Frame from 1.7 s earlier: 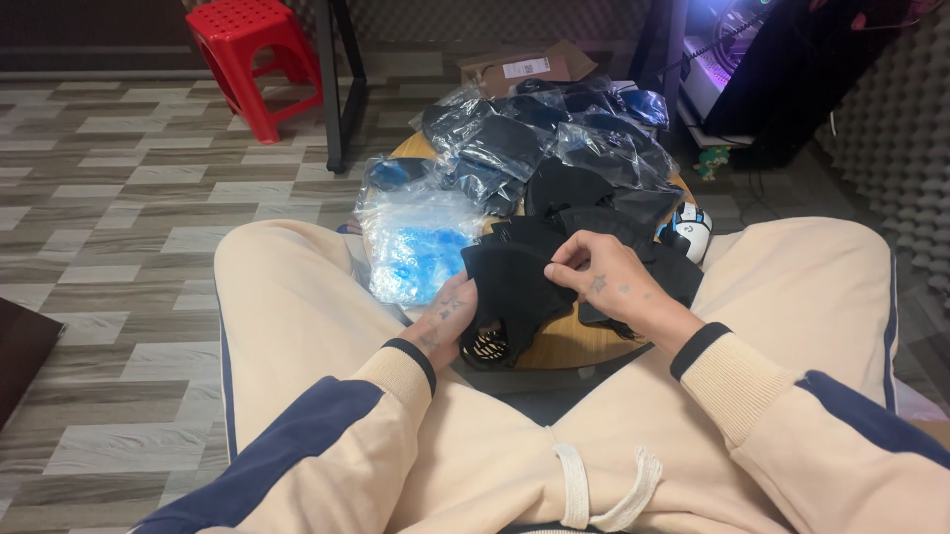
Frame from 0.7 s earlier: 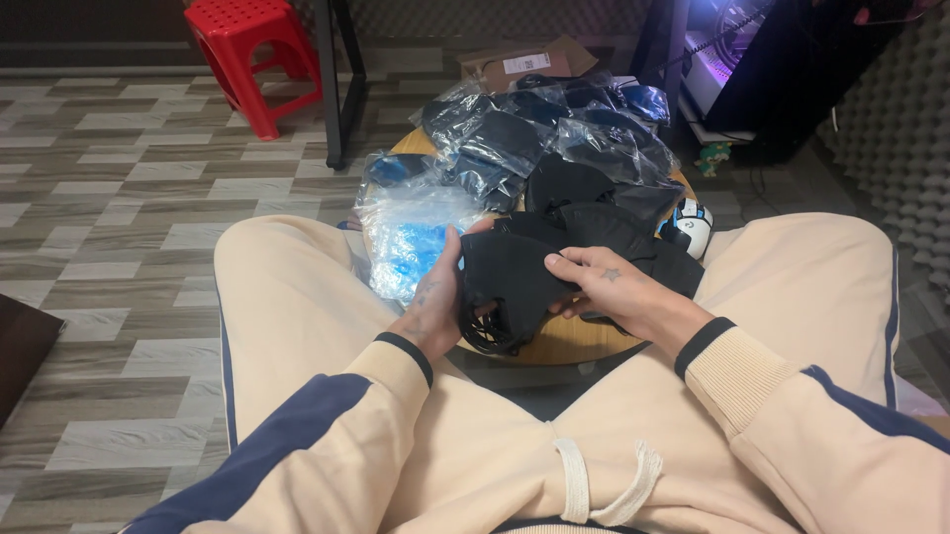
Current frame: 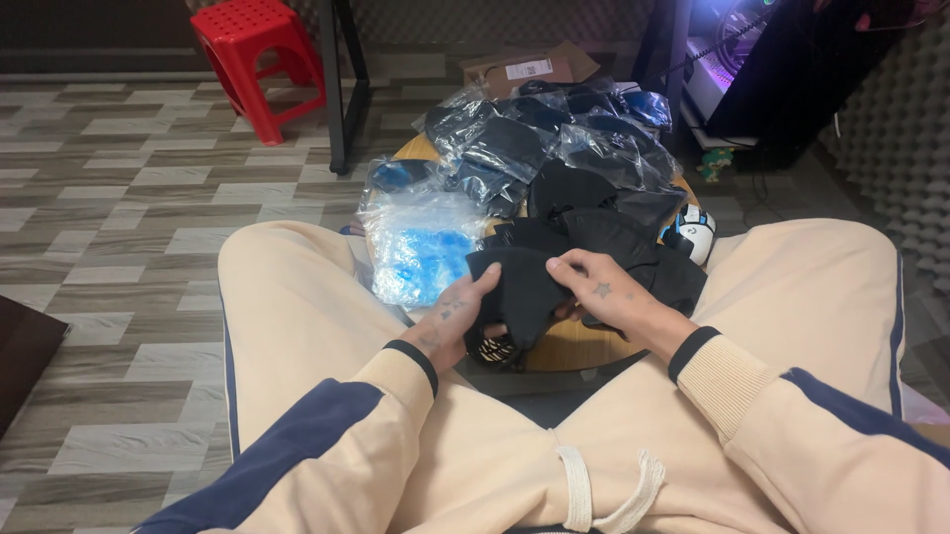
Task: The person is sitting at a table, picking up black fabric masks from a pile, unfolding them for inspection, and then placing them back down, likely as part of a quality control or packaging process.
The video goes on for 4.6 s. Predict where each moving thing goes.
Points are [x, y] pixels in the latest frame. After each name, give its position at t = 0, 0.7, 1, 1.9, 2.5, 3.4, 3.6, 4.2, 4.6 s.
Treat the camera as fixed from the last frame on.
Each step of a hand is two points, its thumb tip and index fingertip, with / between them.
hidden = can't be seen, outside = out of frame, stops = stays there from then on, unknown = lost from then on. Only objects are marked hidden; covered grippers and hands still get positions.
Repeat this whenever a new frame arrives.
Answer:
stack of black fabric masks: [517, 294] [508, 294] [509, 295] [494, 289] [513, 304] [517, 293] [514, 288] [514, 295] [499, 291]
black fabric mask: [610, 237] [610, 237] [610, 237] [601, 248] [521, 286] hidden hidden hidden hidden
left hand: [506, 255]/[499, 271] [487, 260]/[478, 270] [487, 259]/[479, 270] [469, 257]/[458, 267] [511, 261]/[501, 266] [484, 233]/[492, 268] [467, 225]/[502, 224] [491, 259]/[488, 271] [469, 261]/[455, 269]
right hand: [549, 261]/[546, 271] [598, 272]/[604, 252] [603, 275]/[601, 273] [635, 217]/[629, 209] [548, 271]/[549, 264] [548, 263]/[545, 278] [549, 262]/[538, 281] [554, 260]/[556, 269] [605, 258]/[607, 255]

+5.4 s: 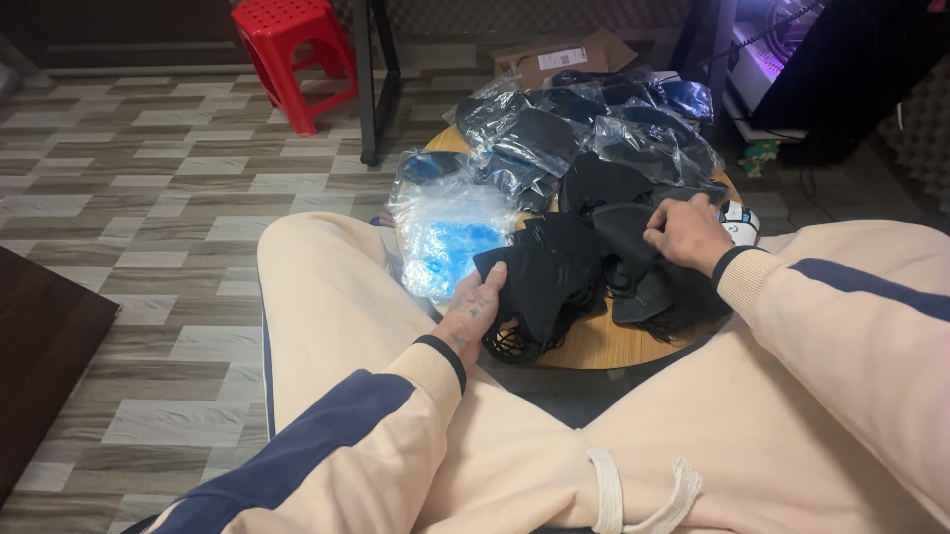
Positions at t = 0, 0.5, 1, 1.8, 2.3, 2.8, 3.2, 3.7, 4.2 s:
black fabric mask: [631, 234] [648, 219] [547, 280] [555, 284] hidden hidden hidden hidden hidden
left hand: [508, 258]/[493, 264] [486, 256]/[471, 265] [514, 242]/[497, 250] [517, 237]/[514, 254] [492, 214]/[529, 211] [494, 215]/[530, 216] [503, 222]/[530, 221] [504, 216]/[535, 219] [509, 260]/[500, 266]
right hand: [647, 233]/[651, 226] [683, 188]/[678, 180] [581, 250]/[575, 244] [582, 253]/[586, 245] [576, 253]/[564, 270] [579, 256]/[560, 275] [584, 252]/[563, 262] [581, 244]/[565, 254] [610, 256]/[613, 258]

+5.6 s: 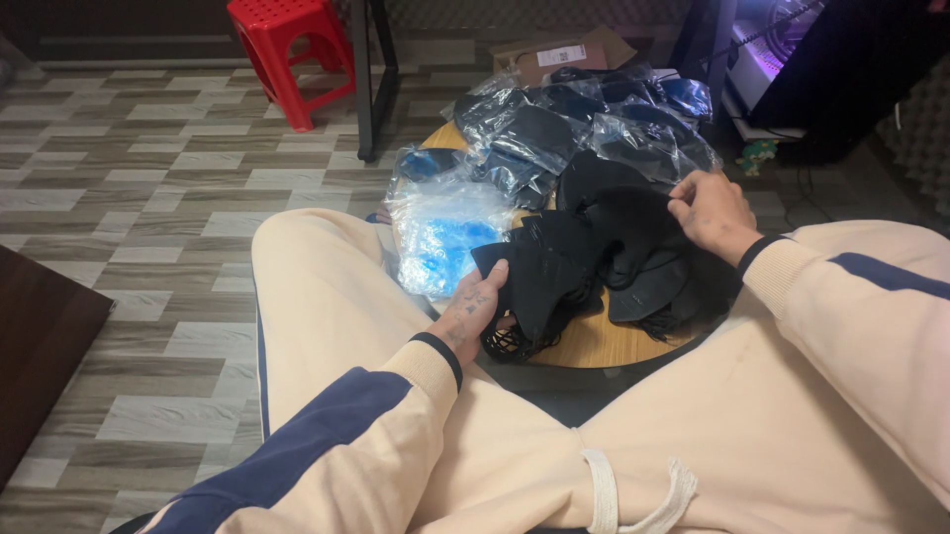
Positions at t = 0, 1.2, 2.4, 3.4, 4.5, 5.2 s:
black fabric mask: [638, 223] [546, 276] hidden hidden hidden hidden
black fabric mask: hidden hidden [629, 228] [629, 228] [656, 229] [545, 284]
left hand: [513, 257]/[500, 261] [540, 253]/[533, 259] [499, 223]/[532, 224] [514, 251]/[500, 260] [495, 247]/[480, 254] [531, 245]/[517, 249]
right hand: [675, 205]/[673, 198] [584, 264]/[589, 256] [578, 263]/[566, 284] [635, 247]/[637, 242] [706, 214]/[702, 202] [589, 266]/[591, 261]

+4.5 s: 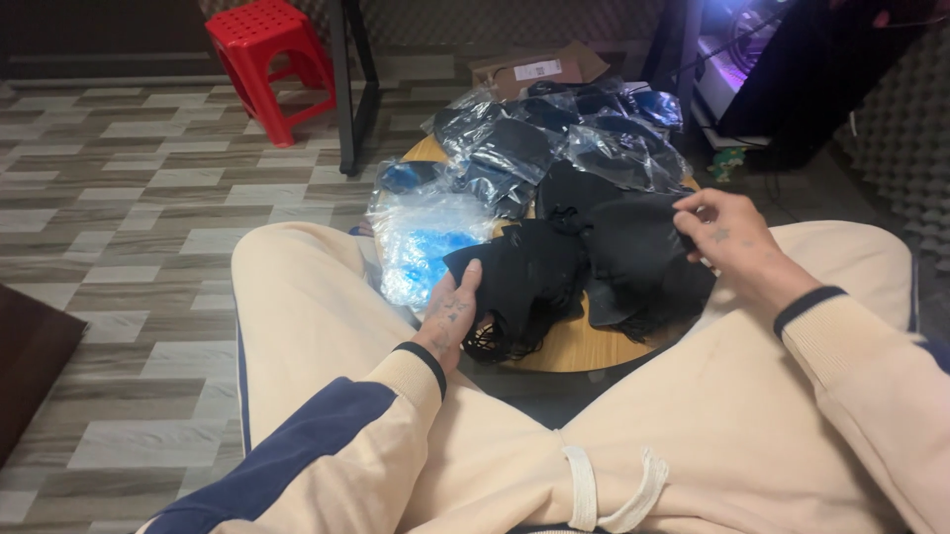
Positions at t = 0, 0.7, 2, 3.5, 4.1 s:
stack of black fabric masks: [503, 286] [521, 309] [527, 297] [511, 298] [508, 297]
black fabric mask: [632, 234] [526, 289] hidden hidden hidden
left hand: [478, 256]/[463, 263] [512, 252]/[500, 257] [477, 232]/[508, 234] [494, 268]/[471, 275] [497, 266]/[474, 273]
right hand: [679, 218]/[675, 207] [569, 271]/[571, 266] [560, 269]/[548, 291] [634, 255]/[638, 247] [647, 226]/[655, 227]

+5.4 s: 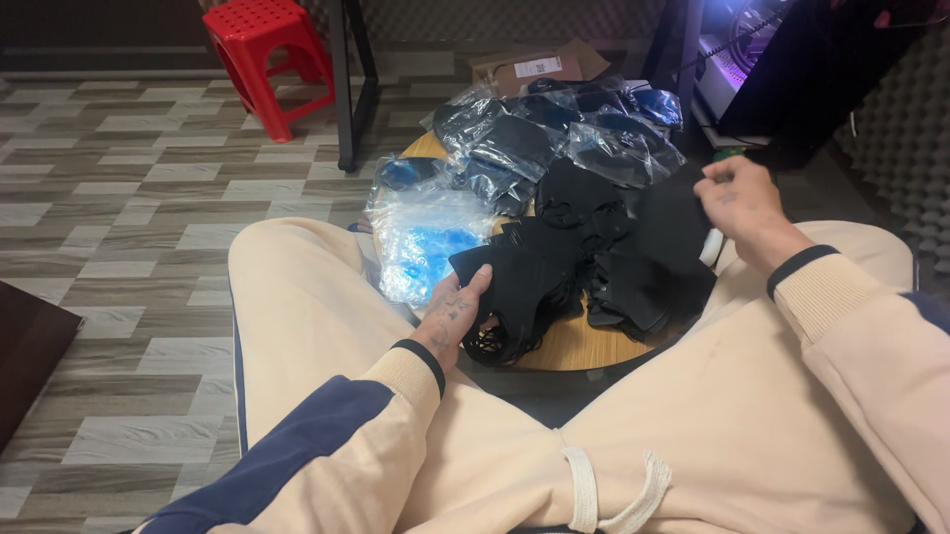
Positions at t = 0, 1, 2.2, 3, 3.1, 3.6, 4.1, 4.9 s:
stack of black fabric masks: [508, 292] [526, 307] [524, 302] [519, 293] [518, 292] [518, 298] [504, 297] [511, 292]
black fabric mask: [668, 223] [534, 286] [533, 275] hidden hidden hidden hidden hidden
black fabric mask: hidden hidden hidden [646, 256] [646, 256] [646, 256] [637, 268] [648, 218]
left hand: [487, 265]/[490, 270] [518, 254]/[517, 267] [509, 246]/[510, 259] [478, 219]/[505, 229] [476, 222]/[506, 226] [511, 260]/[495, 265] [492, 261]/[466, 268] [497, 256]/[473, 260]
right hand: [702, 187]/[702, 175] [514, 252]/[511, 241] [565, 254]/[580, 260] [554, 272]/[550, 284] [551, 273]/[545, 286] [561, 257]/[564, 274] [659, 330]/[634, 271] [676, 181]/[675, 173]

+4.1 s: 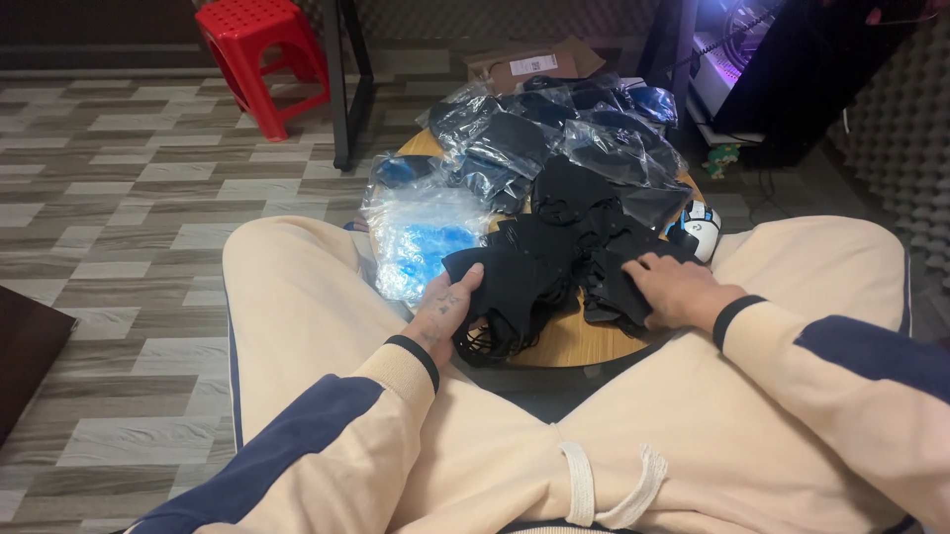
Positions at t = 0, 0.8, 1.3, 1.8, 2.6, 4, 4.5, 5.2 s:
stack of black fabric masks: [500, 294] [507, 288] [504, 297] [521, 307] [516, 283] [580, 266] [573, 273] [570, 274]
black fabric mask: [632, 264] [643, 214] [549, 297] [532, 292] hidden hidden hidden hidden
left hand: [488, 257]/[463, 265] [493, 252]/[469, 257] [507, 248]/[492, 253] [510, 240]/[525, 261] [474, 214]/[506, 215] [430, 255]/[402, 245] [403, 240]/[384, 228] [426, 233]/[415, 220]
right hand: [654, 326]/[629, 267] [670, 177]/[670, 169] [534, 245]/[523, 238] [519, 246]/[517, 244] [548, 233]/[539, 261] [577, 248]/[594, 253] [569, 260]/[603, 262] [568, 264]/[597, 263]

